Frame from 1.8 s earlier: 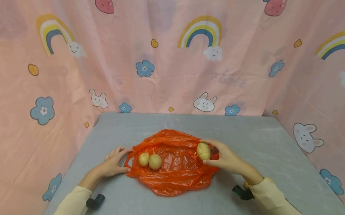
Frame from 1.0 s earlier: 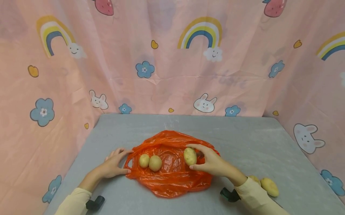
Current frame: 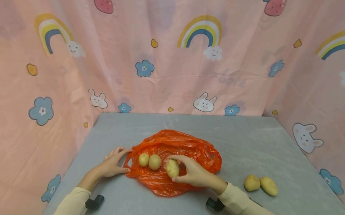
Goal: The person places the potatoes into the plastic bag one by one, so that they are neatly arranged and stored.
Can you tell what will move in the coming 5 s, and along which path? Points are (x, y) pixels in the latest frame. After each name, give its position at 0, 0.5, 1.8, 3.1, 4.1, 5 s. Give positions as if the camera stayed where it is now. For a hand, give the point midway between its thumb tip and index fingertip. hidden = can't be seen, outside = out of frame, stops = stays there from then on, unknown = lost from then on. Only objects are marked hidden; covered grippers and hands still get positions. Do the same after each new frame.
speckled yellow potato: (172, 168) (169, 167) (168, 162) stops
right hand: (174, 167) (171, 166) (170, 161) (173, 158) (187, 158) (208, 156)

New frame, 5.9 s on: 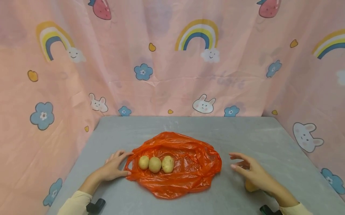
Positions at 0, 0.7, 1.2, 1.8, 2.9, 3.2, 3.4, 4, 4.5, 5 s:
oblong yellow potato: (270, 187) (270, 187) (270, 187) (270, 187) (270, 184) (268, 174) (262, 169) (245, 160) (231, 157) (218, 153)
right hand: (232, 158) (254, 163) (265, 173) (270, 183) (272, 180) (270, 171) (264, 166) (247, 158) (233, 155) (221, 151)

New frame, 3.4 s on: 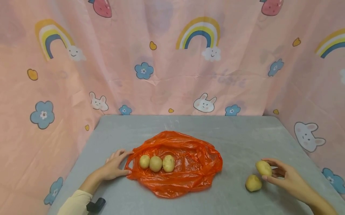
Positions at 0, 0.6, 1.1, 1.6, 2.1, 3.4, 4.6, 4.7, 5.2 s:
oblong yellow potato: (264, 169) (246, 160) (233, 157) (219, 153) (211, 150) (186, 161) (180, 162) stops
right hand: (265, 166) (248, 158) (234, 155) (222, 151) (213, 150) (189, 161) (183, 162) stops

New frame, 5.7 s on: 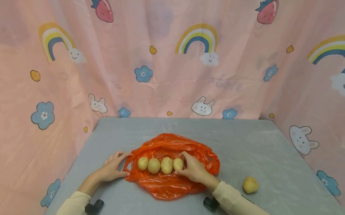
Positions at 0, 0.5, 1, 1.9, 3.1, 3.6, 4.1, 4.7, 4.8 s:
right hand: (181, 165) (180, 165) (180, 164) (202, 152) (240, 162) (244, 170) (250, 177) (251, 181) (250, 181)

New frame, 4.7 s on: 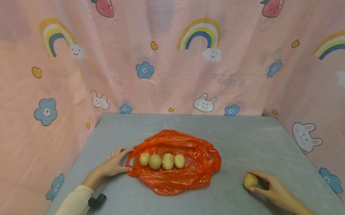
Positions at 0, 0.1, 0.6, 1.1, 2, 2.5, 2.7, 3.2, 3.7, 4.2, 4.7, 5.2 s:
roundish tan potato: (251, 182) (250, 182) (251, 182) (250, 181) (247, 175) (241, 169) (238, 167) (231, 162) (224, 160) (214, 154) (207, 152) (198, 153)
right hand: (252, 178) (251, 178) (250, 178) (250, 180) (247, 174) (241, 168) (239, 166) (231, 161) (225, 158) (216, 154) (209, 152) (201, 153)

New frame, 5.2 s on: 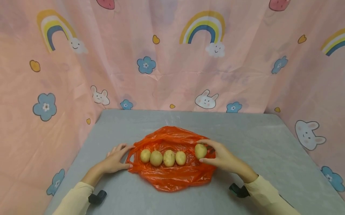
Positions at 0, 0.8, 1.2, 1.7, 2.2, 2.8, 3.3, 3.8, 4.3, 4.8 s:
roundish tan potato: (201, 151) (195, 156) (194, 156) (192, 156) stops
right hand: (202, 151) (197, 155) (196, 156) (194, 156) stops

